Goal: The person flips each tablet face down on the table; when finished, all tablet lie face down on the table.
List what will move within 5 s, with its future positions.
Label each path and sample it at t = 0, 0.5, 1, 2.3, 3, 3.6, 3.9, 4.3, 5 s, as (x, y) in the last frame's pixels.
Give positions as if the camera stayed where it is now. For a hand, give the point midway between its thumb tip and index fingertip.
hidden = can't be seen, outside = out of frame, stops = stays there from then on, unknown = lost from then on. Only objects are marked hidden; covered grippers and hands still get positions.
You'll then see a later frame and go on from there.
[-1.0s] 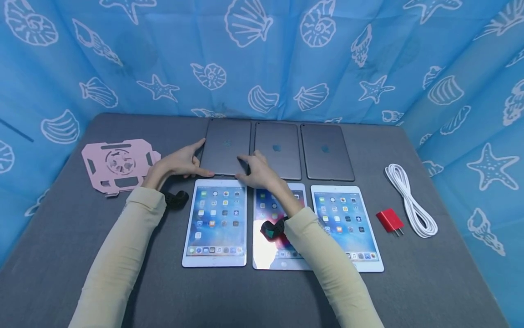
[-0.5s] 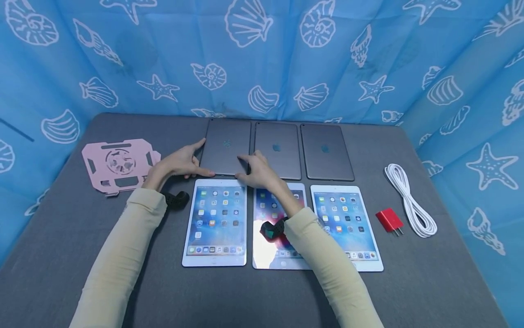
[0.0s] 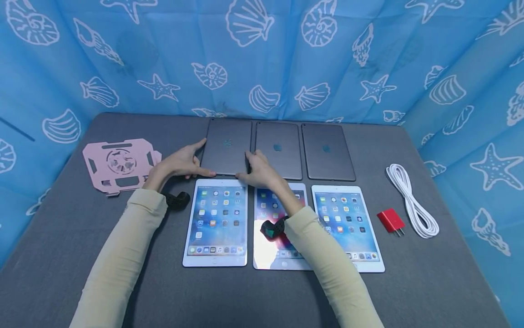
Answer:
white-front tablet with pale gold back: (347, 227) (347, 227) (347, 227) (347, 227) (347, 227) (347, 227) (347, 226) (350, 226) (360, 223)
left hand: (215, 155) (218, 155) (255, 160) (325, 197) (327, 199) (327, 200) (327, 200) (327, 200) (338, 199)
right hand: (246, 162) (245, 164) (269, 170) (376, 257) (372, 253) (373, 250) (373, 250) (374, 245) (384, 245)

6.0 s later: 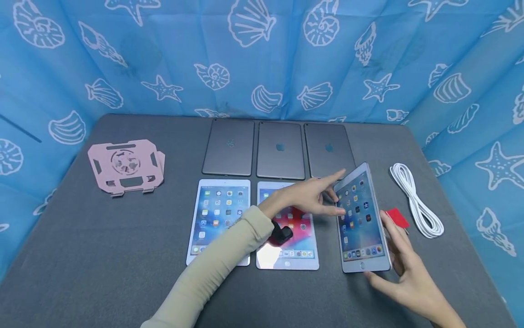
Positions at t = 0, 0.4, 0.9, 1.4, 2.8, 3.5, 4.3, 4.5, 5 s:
white-front tablet with pale gold back: (361, 220) (357, 218) (347, 216) (338, 216) (340, 223) (342, 223) (348, 224) stops
left hand: (350, 190) (355, 178) (351, 177) (341, 180) (326, 194) (326, 195) (330, 197) stops
right hand: (378, 245) (370, 245) (348, 248) (342, 251) (356, 254) (359, 252) (369, 252) stops

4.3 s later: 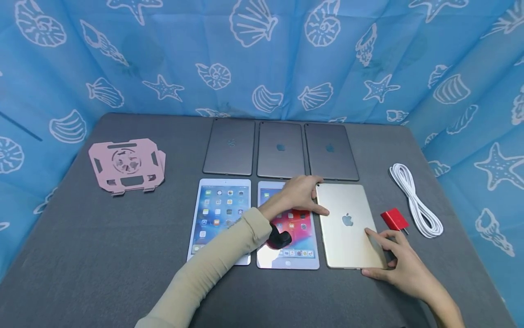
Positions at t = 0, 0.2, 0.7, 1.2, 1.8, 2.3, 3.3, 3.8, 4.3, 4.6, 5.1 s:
left hand: (331, 197) (331, 197) (333, 195) (333, 195) (332, 198) (324, 196) (275, 187) (273, 193) (276, 198) stops
right hand: (369, 252) (370, 252) (370, 251) (366, 249) (353, 246) (343, 242) (316, 249) (314, 249) (312, 247) stops

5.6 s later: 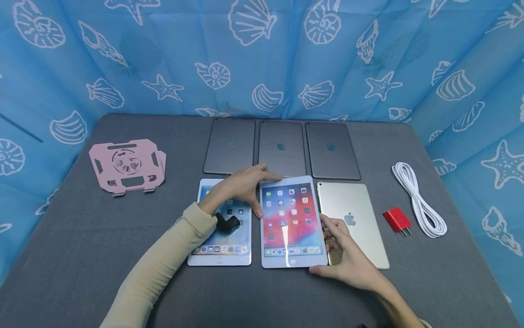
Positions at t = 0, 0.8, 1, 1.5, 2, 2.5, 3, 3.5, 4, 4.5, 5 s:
white-front tablet with red wallpaper and gold back: (292, 221) (306, 218) (307, 218) (314, 216) (315, 216) (315, 215) (312, 215) (307, 213) (300, 213) (292, 214) (288, 219)
left hand: (280, 196) (294, 195) (297, 195) (308, 195) (313, 195) (314, 192) (317, 172) (317, 172) (309, 174) (294, 177) (279, 186)
right hand: (317, 240) (328, 233) (329, 233) (330, 233) (328, 234) (326, 233) (322, 233) (312, 235) (303, 238) (300, 240) (300, 244)

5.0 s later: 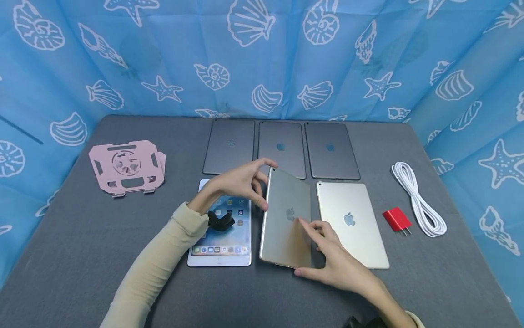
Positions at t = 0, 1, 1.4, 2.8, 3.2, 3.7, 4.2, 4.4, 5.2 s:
left hand: (278, 186) (274, 194) (275, 195) (275, 197) (275, 197) (268, 196) (232, 189) (222, 189) (212, 197)
right hand: (300, 244) (306, 247) (306, 247) (305, 249) (300, 250) (288, 246) (264, 237) (256, 233) (250, 205)

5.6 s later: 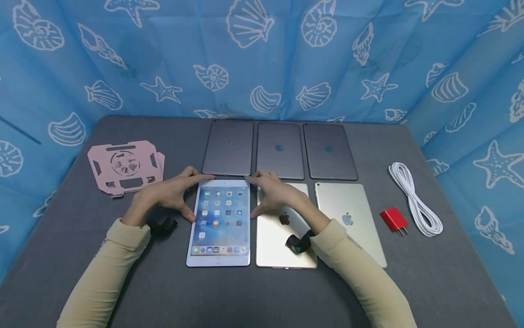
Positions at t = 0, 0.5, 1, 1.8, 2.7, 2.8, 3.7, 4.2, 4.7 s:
white-front tablet with pale gold back: (220, 221) (220, 221) (221, 222) (219, 219) (225, 212) (223, 212) (209, 212) (196, 213) (192, 214)
left hand: (212, 198) (212, 198) (212, 198) (214, 196) (229, 193) (227, 188) (215, 176) (190, 179) (183, 182)
right hand: (252, 196) (250, 194) (250, 196) (246, 185) (238, 171) (236, 170) (224, 185) (223, 193) (221, 196)

